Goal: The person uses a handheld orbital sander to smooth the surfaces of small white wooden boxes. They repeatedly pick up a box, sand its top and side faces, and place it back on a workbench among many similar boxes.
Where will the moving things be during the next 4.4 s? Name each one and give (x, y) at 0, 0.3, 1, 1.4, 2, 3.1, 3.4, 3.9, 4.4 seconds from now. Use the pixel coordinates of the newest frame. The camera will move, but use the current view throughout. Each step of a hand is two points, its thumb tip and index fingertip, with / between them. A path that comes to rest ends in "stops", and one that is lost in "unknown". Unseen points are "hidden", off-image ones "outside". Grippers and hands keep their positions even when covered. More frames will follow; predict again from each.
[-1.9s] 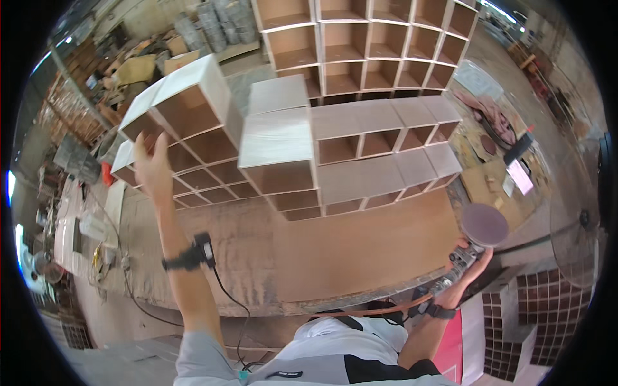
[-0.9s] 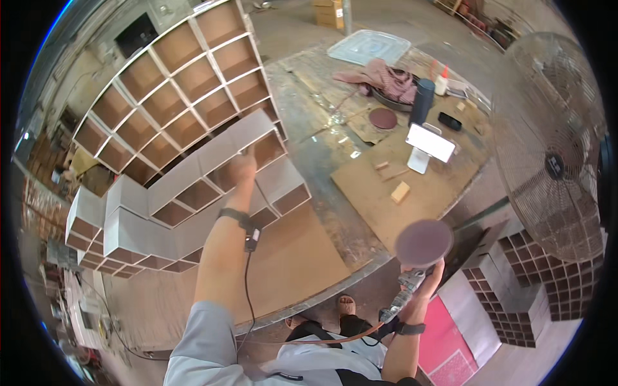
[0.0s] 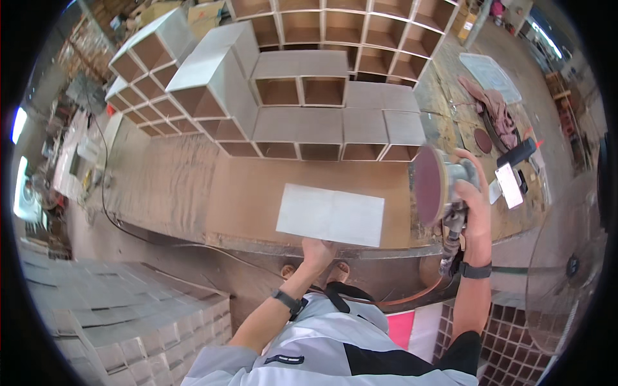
pneumatic orbital sander: (446, 187) (308, 209) (302, 179) (344, 168) (343, 229) (441, 209) (445, 242) (460, 235) (340, 185)
small white wooden box: (305, 210) (298, 209) (310, 215) (315, 210) (312, 212) (308, 209) (302, 207) (341, 223) (340, 226)
small white wooden box: (356, 219) (358, 212) (364, 224) (364, 219) (366, 214) (359, 217) (352, 216) (296, 199) (299, 197)
left hand: (337, 239)/(335, 226) (351, 234)/(343, 215) (348, 236)/(346, 220) (344, 238)/(344, 223) (346, 241)/(344, 224) (336, 238)/(332, 225) (329, 232)/(325, 225) (304, 220)/(318, 213) (325, 229)/(320, 212)
right hand: (460, 181)/(457, 155) (314, 220)/(307, 186) (301, 187)/(299, 164) (346, 173)/(350, 144) (344, 239)/(343, 213) (448, 210)/(464, 201) (458, 251)/(449, 241) (479, 238)/(467, 230) (347, 191)/(355, 147)

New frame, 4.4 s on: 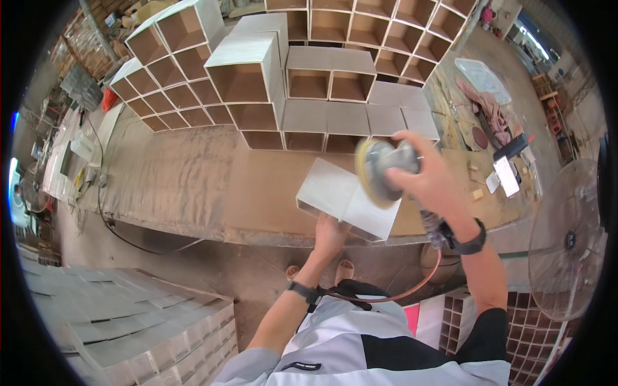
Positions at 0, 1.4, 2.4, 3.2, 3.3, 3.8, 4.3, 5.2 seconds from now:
pneumatic orbital sander: (386, 169) (368, 198) (451, 181) (461, 217) (461, 216) (465, 217) (462, 217) (453, 188)
small white wooden box: (372, 214) (379, 223) (370, 211) (364, 211) (365, 210) (361, 202) (353, 199) (366, 203)
small white wooden box: (326, 189) (330, 196) (322, 190) (314, 185) (314, 185) (314, 185) (314, 185) (319, 192)
left hand: (351, 220)/(345, 204) (351, 229)/(349, 214) (341, 228)/(338, 214) (350, 235)/(347, 229) (364, 225)/(364, 221) (380, 226)/(379, 217) (371, 225)/(370, 216) (345, 221)/(343, 204)
right hand: (394, 174)/(399, 136) (369, 205)/(371, 181) (459, 179)/(471, 171) (471, 223)/(463, 213) (472, 224)/(462, 212) (473, 223)/(465, 212) (473, 225)/(463, 213) (470, 191)/(455, 179)

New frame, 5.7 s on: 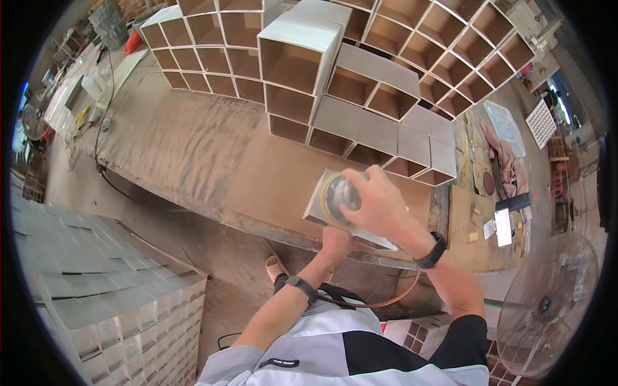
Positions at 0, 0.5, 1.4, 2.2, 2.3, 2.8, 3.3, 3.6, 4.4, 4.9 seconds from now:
pneumatic orbital sander: (341, 198) (329, 198) (373, 234) (447, 225) (449, 245) (445, 257) (458, 219) (370, 187) (345, 163) (352, 222)
small white wooden box: (379, 227) (387, 218) (383, 216) (371, 220) (369, 219) (340, 174) (322, 191) stops
small white wooden box: (323, 198) (321, 201) (335, 203) (329, 199) (327, 199) (377, 224) (361, 224) (365, 227) (369, 229) (371, 225)
left hand: (355, 232)/(357, 216) (357, 234)/(358, 219) (354, 231)/(356, 214) (345, 234)/(345, 219) (344, 234)/(343, 225) (342, 208)/(351, 205) (322, 227)/(314, 223) (340, 230)/(338, 217) (337, 232)/(342, 220) (337, 230)/(337, 220)
right hand: (346, 208)/(345, 176) (334, 197)/(337, 172) (375, 243)/(378, 220) (451, 228)/(462, 220) (458, 247)/(460, 242) (458, 263)/(452, 256) (467, 219)/(474, 199) (373, 195)/(383, 163) (346, 163)/(351, 141) (360, 218)/(365, 200)

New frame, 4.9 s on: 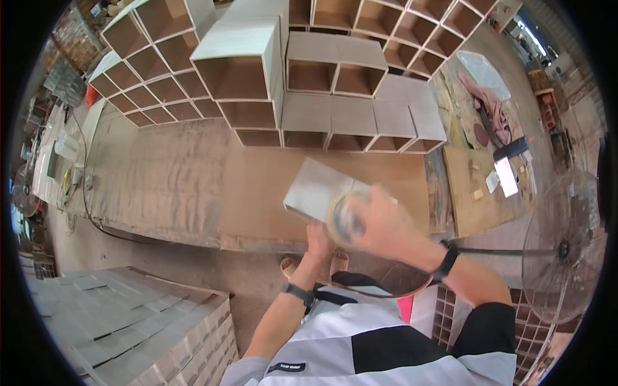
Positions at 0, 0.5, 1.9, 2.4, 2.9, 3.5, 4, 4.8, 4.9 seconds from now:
pneumatic orbital sander: (348, 218) (373, 211) (476, 177) (461, 164) (460, 211) (449, 217) (462, 201) (484, 222) (483, 222)
small white wooden box: (313, 191) (314, 192) (229, 231) (55, 154) (82, 64) (93, 57) stops
small white wooden box: (370, 210) (357, 212) (279, 220) (82, 122) (108, 44) (110, 48) (110, 43) stops
small white wooden box: (312, 63) (312, 63) (312, 63) (312, 63) (312, 63) (312, 63) (312, 63) (289, 60) (290, 60)
small white wooden box: (361, 68) (361, 68) (361, 68) (361, 68) (361, 68) (361, 68) (361, 68) (341, 65) (342, 66)
left hand: (337, 224)/(335, 214) (336, 224)/(334, 210) (247, 244)/(241, 229) (70, 167)/(70, 156) (98, 57)/(96, 63) (102, 58)/(104, 60) (130, 109)/(129, 99) (317, 60)/(297, 61) (316, 60)/(297, 60)
right hand: (355, 212)/(355, 192) (373, 217)/(375, 192) (483, 188)/(477, 173) (471, 180)/(464, 162) (456, 227)/(453, 204) (454, 234)/(445, 208) (468, 220)/(459, 200) (493, 231)/(487, 222) (492, 231)/(486, 221)

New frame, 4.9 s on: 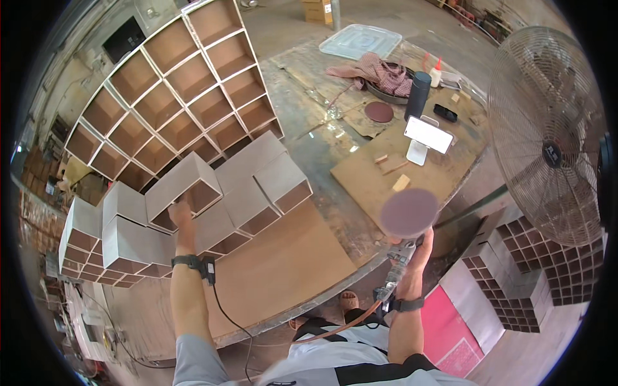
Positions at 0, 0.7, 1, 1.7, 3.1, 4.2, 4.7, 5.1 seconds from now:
pneumatic orbital sander: (408, 222) (352, 202) (238, 290) (220, 282) (375, 233) (227, 287) (214, 278) (213, 279)
small white wooden box: (167, 204) (234, 305) (244, 300) (255, 297) (244, 299) (277, 295) (289, 288) (287, 290)
small white wooden box: (197, 181) (275, 291) (289, 289) (299, 281) (285, 283) (237, 290) (251, 286) (249, 289)
left hand: (183, 188)/(176, 194) (257, 304)/(255, 291) (289, 300)/(278, 289) (300, 300)/(286, 287) (283, 303)/(275, 294) (273, 303)/(259, 295) (284, 299)/(275, 290) (280, 300)/(272, 291)
right hand: (427, 222)/(412, 218) (366, 195)/(357, 178) (245, 292)/(227, 264) (227, 289)/(213, 273) (392, 231)/(387, 218) (232, 289)/(216, 260) (213, 279)/(204, 265) (213, 283)/(204, 268)

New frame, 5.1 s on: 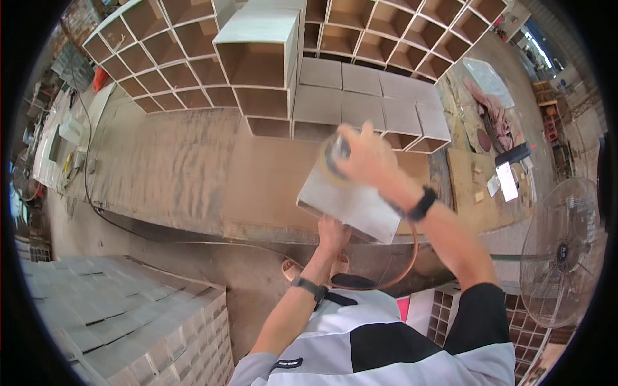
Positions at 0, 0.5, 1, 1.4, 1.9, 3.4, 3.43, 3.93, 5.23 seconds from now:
pneumatic orbital sander: (340, 157) (371, 209) (376, 212) (437, 183) (472, 215) (474, 212) (474, 212) (462, 199) (336, 166)
small white wooden box: (375, 214) (375, 216) (367, 212) (368, 208) (366, 208) (350, 200) (352, 199) (355, 199) (386, 210)
small white wooden box: (325, 191) (323, 188) (322, 186) (319, 183) (312, 181) (306, 185) (306, 185) (307, 182) (334, 201)
left hand: (348, 220)/(350, 206) (348, 220)/(347, 207) (346, 215)/(345, 203) (340, 215)/(339, 205) (310, 200)/(306, 178) (369, 232)/(363, 219) (369, 236)/(360, 222) (328, 211)/(328, 196) (364, 225)/(360, 204)
right hand: (335, 161)/(337, 140) (377, 209)/(378, 186) (378, 222)/(380, 195) (440, 180)/(453, 164) (480, 222)/(472, 211) (483, 221)/(476, 207) (482, 220)/(475, 207) (479, 201)/(465, 195) (336, 166)/(339, 149)

